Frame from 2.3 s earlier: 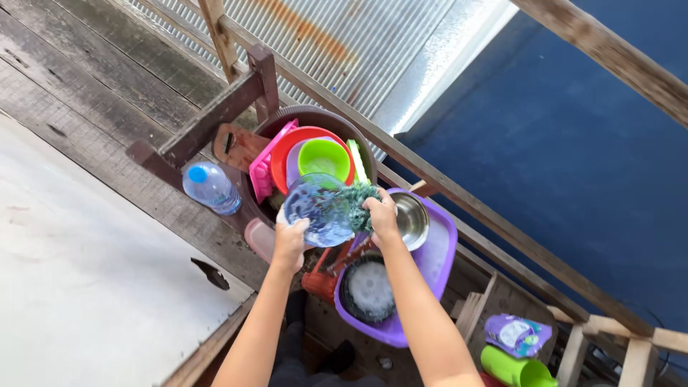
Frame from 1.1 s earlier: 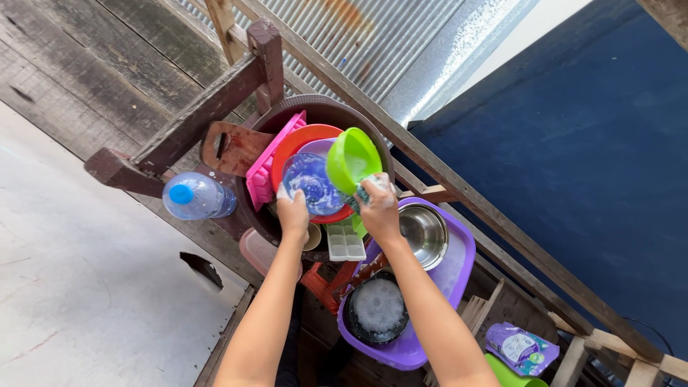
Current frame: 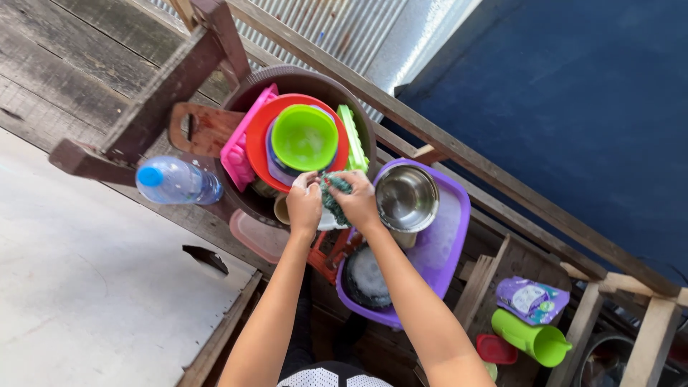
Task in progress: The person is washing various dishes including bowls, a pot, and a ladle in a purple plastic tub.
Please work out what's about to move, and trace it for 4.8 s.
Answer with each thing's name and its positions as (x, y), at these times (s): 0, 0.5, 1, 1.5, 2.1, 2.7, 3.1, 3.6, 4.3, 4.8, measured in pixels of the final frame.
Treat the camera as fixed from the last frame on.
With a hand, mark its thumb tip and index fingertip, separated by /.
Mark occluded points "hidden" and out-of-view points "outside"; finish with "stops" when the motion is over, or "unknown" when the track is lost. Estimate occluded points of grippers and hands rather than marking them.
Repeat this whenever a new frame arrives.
teal dish scrubber: (334, 195) (421, 235) (418, 261) (432, 260) (451, 214) (488, 219) (453, 217) (485, 208) (505, 195) (456, 244)
steel saucepan: (406, 198) (406, 198) (398, 203) (421, 204) (450, 212) (492, 217) (498, 203) (492, 231) (492, 224) (494, 225)
left hand: (314, 182)/(315, 171) (381, 231)/(382, 221) (376, 239)/(365, 240) (389, 247)/(379, 242) (410, 269)/(400, 257) (427, 272)/(419, 276) (431, 261)/(422, 257) (427, 279)/(416, 275) stops
right hand: (330, 188)/(334, 176) (423, 223)/(423, 217) (420, 247)/(428, 239) (439, 245)/(439, 238) (444, 231)/(464, 204) (473, 244)/(475, 228) (446, 219)/(444, 202) (481, 203)/(490, 193) (514, 225)/(510, 205) (457, 251)/(466, 218)

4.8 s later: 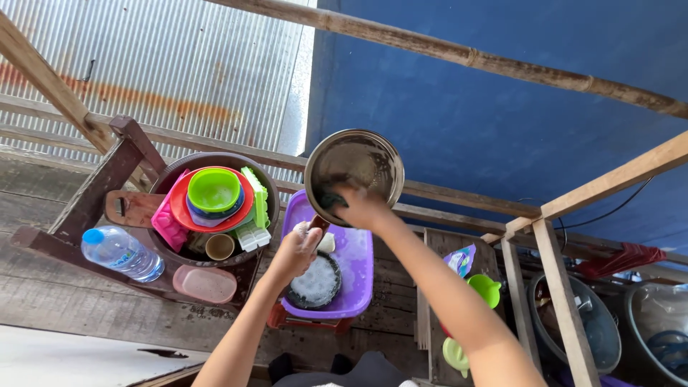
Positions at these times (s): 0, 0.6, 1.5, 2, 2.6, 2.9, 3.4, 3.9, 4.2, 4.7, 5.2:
teal dish scrubber: (333, 199) (330, 180) (380, 158) (339, 184) (341, 181) (379, 180) (353, 132) (366, 176) (354, 168) (375, 185) (350, 180)
steel saucepan: (355, 177) (364, 172) (359, 175) (366, 160) (374, 160) (361, 154) (374, 172) (356, 154) (392, 169) (382, 171) (383, 162)
left hand: (318, 230)/(320, 232) (331, 228)/(327, 226) (322, 230)/(320, 231) (330, 223)/(328, 215) (343, 220)/(340, 221) (330, 216)/(329, 217) (335, 228)/(330, 228) (325, 216)/(322, 218) (354, 226)/(349, 224) (343, 228)/(340, 228) (342, 219)/(338, 222)
right hand: (335, 203)/(331, 179) (323, 190)/(326, 172) (376, 184)/(374, 170) (336, 194)/(327, 176) (341, 193)/(344, 178) (379, 187)/(371, 183) (360, 139)/(354, 130) (366, 187)/(369, 173) (382, 139)/(369, 132) (380, 202)/(367, 192) (350, 190)/(346, 169)

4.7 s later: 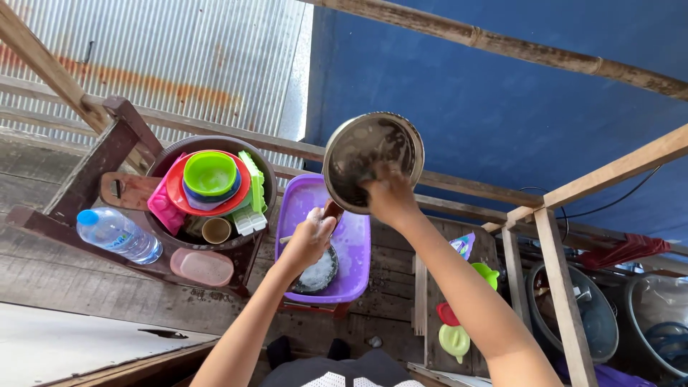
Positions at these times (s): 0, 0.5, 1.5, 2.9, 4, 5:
teal dish scrubber: (368, 176) (342, 170) (397, 164) (373, 152) (378, 163) (332, 158)
steel saucepan: (373, 162) (375, 153) (351, 165) (352, 177) (326, 161) (333, 139)
left hand: (333, 219)/(331, 219) (333, 209)/(329, 213) (347, 211)/(333, 181) (335, 164)/(336, 176) (283, 164)/(299, 161) (307, 143)/(327, 157)
right hand: (372, 194)/(359, 184) (341, 181)/(337, 159) (385, 170)/(393, 163) (364, 158)/(379, 143) (380, 158)/(382, 147) (317, 171)/(319, 156)

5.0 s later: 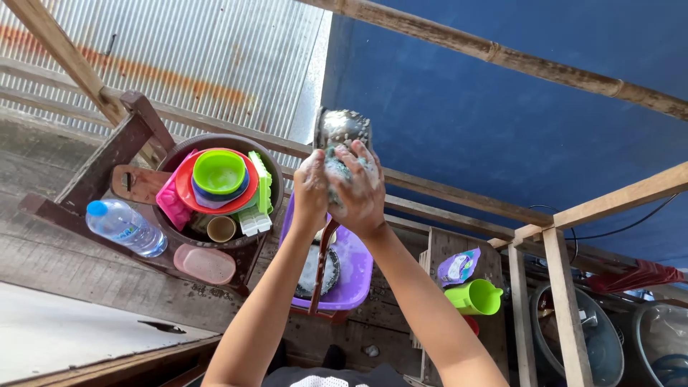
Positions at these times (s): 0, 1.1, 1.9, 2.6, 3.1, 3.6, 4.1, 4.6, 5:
teal dish scrubber: (341, 170) (375, 149) (355, 142) (381, 157) (393, 145) (363, 177) (363, 183) (345, 204) (360, 196)
steel saucepan: (343, 151) (353, 184) (351, 182) (325, 148) (334, 129) (315, 132) (325, 118) (314, 134) (306, 142)
left hand: (318, 153)/(336, 167) (330, 168)/(335, 190) (336, 174)/(333, 194) (271, 153)/(296, 146) (308, 176)/(329, 158) (328, 169)/(322, 154) (304, 157)/(316, 148) (306, 172)/(283, 166) (303, 177)/(296, 161)
right hand: (325, 182)/(329, 167) (372, 154)/(376, 140) (350, 146)/(352, 135) (381, 157)/(394, 159) (390, 151)/(400, 140) (348, 184)/(366, 163) (341, 192)/(363, 170) (343, 216)/(352, 219) (346, 215)/(353, 200)

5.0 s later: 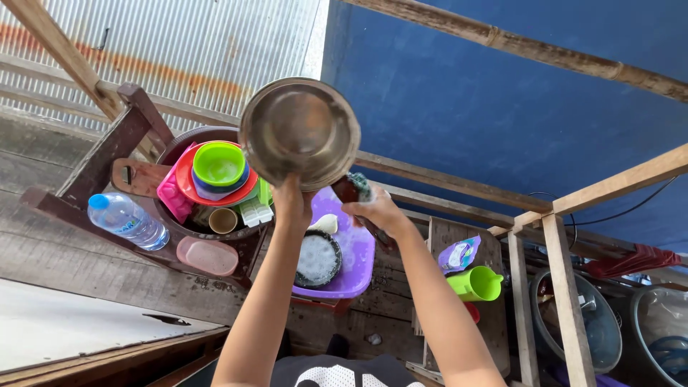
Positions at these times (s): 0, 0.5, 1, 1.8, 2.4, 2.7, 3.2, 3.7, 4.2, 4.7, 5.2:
teal dish scrubber: (356, 188) (346, 187) (343, 191) (309, 183) (327, 172) (321, 188) (338, 185) (309, 189) (271, 155) (254, 162) (255, 166)
steel saucepan: (300, 134) (281, 137) (287, 150) (330, 158) (345, 171) (333, 168) (278, 179) (261, 156) (244, 120) (226, 145) (229, 148)
left hand: (298, 170)/(290, 154) (283, 177)/(247, 171) (288, 187)/(265, 173) (308, 188)/(280, 161) (327, 197)/(294, 166) (316, 206)/(281, 172) (288, 222)/(260, 206) (267, 191)/(251, 180) (229, 177)/(227, 165) (222, 179)/(214, 165) (235, 181)/(230, 166)
right hand: (342, 208)/(349, 192) (343, 205)/(343, 181) (333, 201)/(341, 182) (306, 188)/(308, 167) (332, 162)/(343, 135) (330, 192)/(315, 176) (350, 185)/(354, 159) (304, 218)/(307, 198) (277, 176)/(283, 149) (273, 173)/(265, 151) (265, 175)/(264, 154)

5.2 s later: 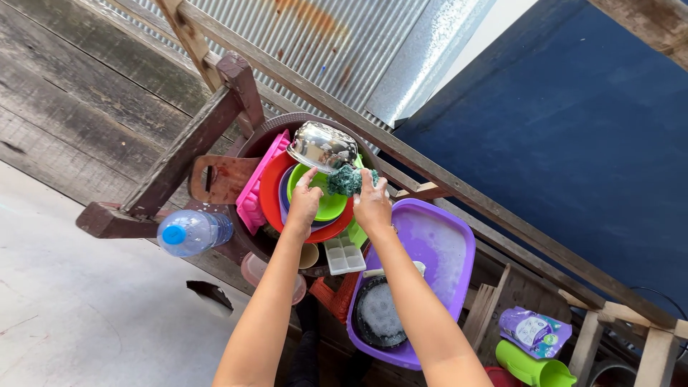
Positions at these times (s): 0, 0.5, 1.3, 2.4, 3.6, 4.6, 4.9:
teal dish scrubber: (348, 181) (359, 184) (438, 267) (417, 278) (536, 299) (490, 328) (506, 330)
cream plastic rice paddle: (382, 272) (382, 272) (382, 272) (382, 272) (448, 286) (472, 312) (489, 309)
left hand: (320, 193)/(317, 168) (327, 197)/(325, 171) (428, 267)/(430, 249) (386, 282)/(380, 264) (433, 291)/(427, 292) (445, 272)/(458, 300) (473, 320)/(475, 318)
right hand: (356, 195)/(363, 170) (369, 191)/(374, 173) (432, 273)/(445, 245) (416, 277)/(425, 264) (550, 304)/(543, 285) (497, 308)/(491, 302) (535, 314)/(522, 304)

